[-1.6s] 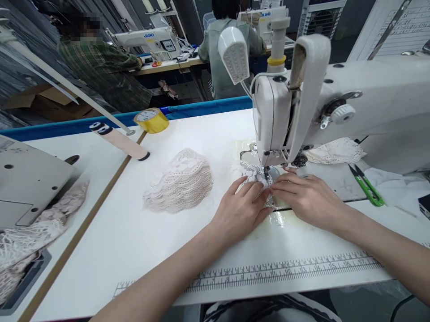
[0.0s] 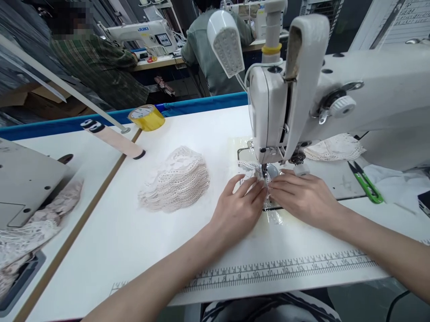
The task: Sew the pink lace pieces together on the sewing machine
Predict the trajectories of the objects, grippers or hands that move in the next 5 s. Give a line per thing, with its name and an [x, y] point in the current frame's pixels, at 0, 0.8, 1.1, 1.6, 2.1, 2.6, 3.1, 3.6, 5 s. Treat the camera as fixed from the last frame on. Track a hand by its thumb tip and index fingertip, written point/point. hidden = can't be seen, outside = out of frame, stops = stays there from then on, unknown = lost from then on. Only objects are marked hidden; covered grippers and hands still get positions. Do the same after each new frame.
pale pink lace piece: [262, 179] [260, 177] [259, 176] [259, 172] [258, 172] [255, 167] [254, 164] [238, 227] [245, 199]
left hand: [262, 199]/[271, 191] [260, 192]/[269, 185] [262, 193]/[269, 184] [262, 193]/[268, 185] [265, 199]/[267, 191] [263, 191]/[265, 181] [255, 184]/[258, 173] [234, 203]/[232, 215] [143, 163]/[147, 161]
right hand: [278, 190]/[273, 195] [279, 184]/[271, 188] [280, 182]/[273, 186] [280, 182]/[272, 183] [283, 184]/[270, 187] [283, 181]/[268, 180] [284, 180]/[272, 176] [244, 223]/[242, 219] [242, 201]/[237, 199]

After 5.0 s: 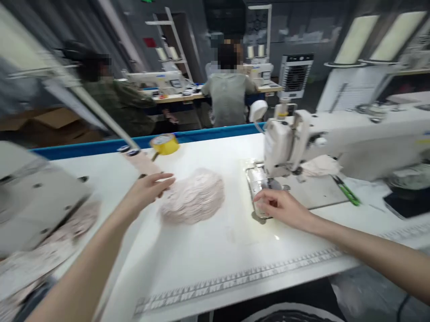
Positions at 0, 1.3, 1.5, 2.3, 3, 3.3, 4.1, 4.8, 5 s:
pale pink lace piece: [262, 205] [301, 227] [284, 235] [277, 223] [278, 224] [277, 224] [280, 223] [286, 228] [287, 224]
left hand: [177, 179]/[175, 178] [292, 213]/[289, 217] [294, 221]/[282, 225] [271, 206]/[267, 213] [270, 207]/[268, 216] [271, 207]/[268, 217] [271, 212]/[282, 202] [278, 212]/[279, 198] [277, 213]/[282, 209]
right hand: [260, 206]/[255, 205] [322, 227]/[318, 234] [314, 224]/[310, 227] [284, 205]/[278, 204] [287, 206]/[281, 202] [287, 208]/[279, 205] [296, 225]/[285, 231] [281, 200]/[281, 204] [281, 197]/[282, 202]

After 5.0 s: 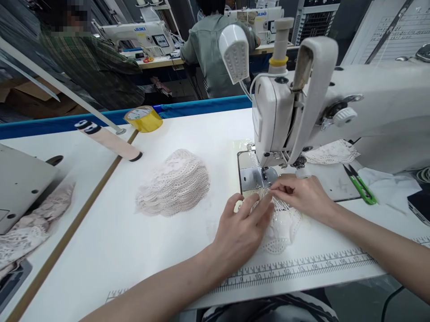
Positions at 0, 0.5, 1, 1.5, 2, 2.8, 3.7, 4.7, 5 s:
pale pink lace piece: [277, 224] [276, 219] [274, 212] [272, 208] [273, 203] [271, 195] [272, 184] [268, 191] [267, 189]
left hand: [265, 212]/[273, 206] [271, 213]/[274, 201] [268, 206]/[273, 194] [268, 205]/[272, 191] [267, 200]/[271, 187] [264, 197]/[267, 187] [266, 194]/[267, 198] [266, 212]/[274, 204] [265, 208]/[271, 200]
right hand: [273, 190]/[274, 196] [275, 186]/[268, 179] [287, 180]/[283, 179] [282, 189]/[272, 179] [283, 187]/[273, 175] [286, 183]/[278, 177] [285, 184]/[278, 186] [284, 202]/[281, 208] [286, 197]/[280, 204]

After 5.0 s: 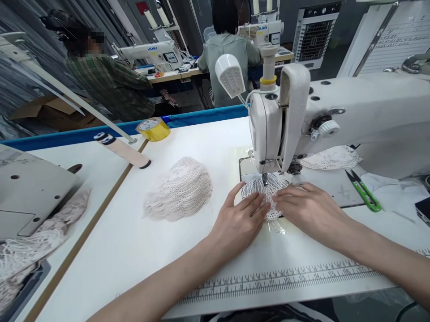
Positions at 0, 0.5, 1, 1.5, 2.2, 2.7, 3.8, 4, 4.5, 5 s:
pale pink lace piece: [267, 195] [266, 187] [265, 186] [265, 188] [260, 179] [259, 177] [258, 171] [260, 193] [271, 206] [272, 207]
left hand: [264, 214]/[271, 206] [261, 199]/[269, 191] [264, 188]/[269, 196] [266, 213]/[272, 202] [264, 206]/[268, 195] [264, 204]/[268, 193] [260, 194]/[261, 181] [257, 196]/[250, 195] [264, 204]/[269, 194] [267, 204]/[271, 193]
right hand: [286, 203]/[280, 210] [284, 192]/[274, 194] [274, 189]/[271, 187] [278, 196]/[274, 202] [274, 194]/[271, 192] [273, 194]/[271, 186] [273, 192]/[270, 180] [287, 188]/[275, 187] [283, 196]/[270, 191] [285, 193]/[272, 183]

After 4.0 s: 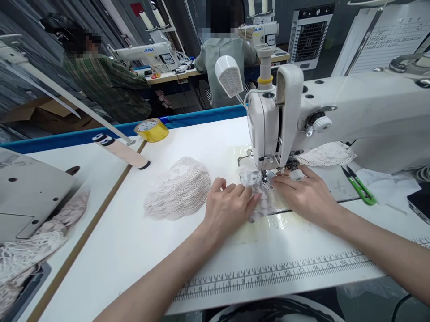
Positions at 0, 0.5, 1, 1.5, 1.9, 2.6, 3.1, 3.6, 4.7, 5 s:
pale pink lace piece: [259, 190] [270, 202] [271, 204] [270, 197] [268, 190] [269, 196] [267, 191] [265, 189] [263, 181] [260, 176]
left hand: [257, 193]/[249, 192] [264, 200]/[268, 191] [267, 201]/[270, 190] [268, 201]/[269, 188] [265, 212]/[266, 207] [263, 211]/[271, 199] [261, 204]/[269, 194] [260, 203]/[267, 193] [265, 203]/[267, 193] [265, 199]/[266, 187]
right hand: [286, 184]/[273, 184] [282, 192]/[269, 188] [284, 190]/[270, 180] [283, 189]/[270, 179] [278, 201]/[270, 197] [284, 200]/[270, 203] [282, 194]/[271, 196] [279, 195]/[268, 194] [274, 195]/[271, 192] [272, 192]/[269, 186]

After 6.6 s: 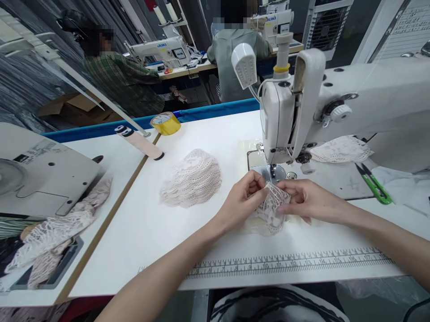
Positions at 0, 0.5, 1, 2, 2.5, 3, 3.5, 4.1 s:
pale pink lace piece: [271, 207] [262, 211] [267, 203] [266, 203] [269, 206] [268, 210] [271, 212] [272, 211]
left hand: [268, 189]/[264, 191] [272, 198]/[271, 188] [261, 200]/[259, 211] [260, 199]/[256, 212] [262, 201]/[261, 215] [266, 205]/[272, 204] [268, 205]/[276, 206] [267, 205]/[276, 206]
right hand: [275, 210]/[267, 194] [279, 201]/[273, 186] [280, 197]/[276, 193] [284, 197]/[276, 197] [284, 199]/[272, 196] [288, 207]/[278, 217] [289, 210]/[289, 227] [287, 210]/[288, 218]

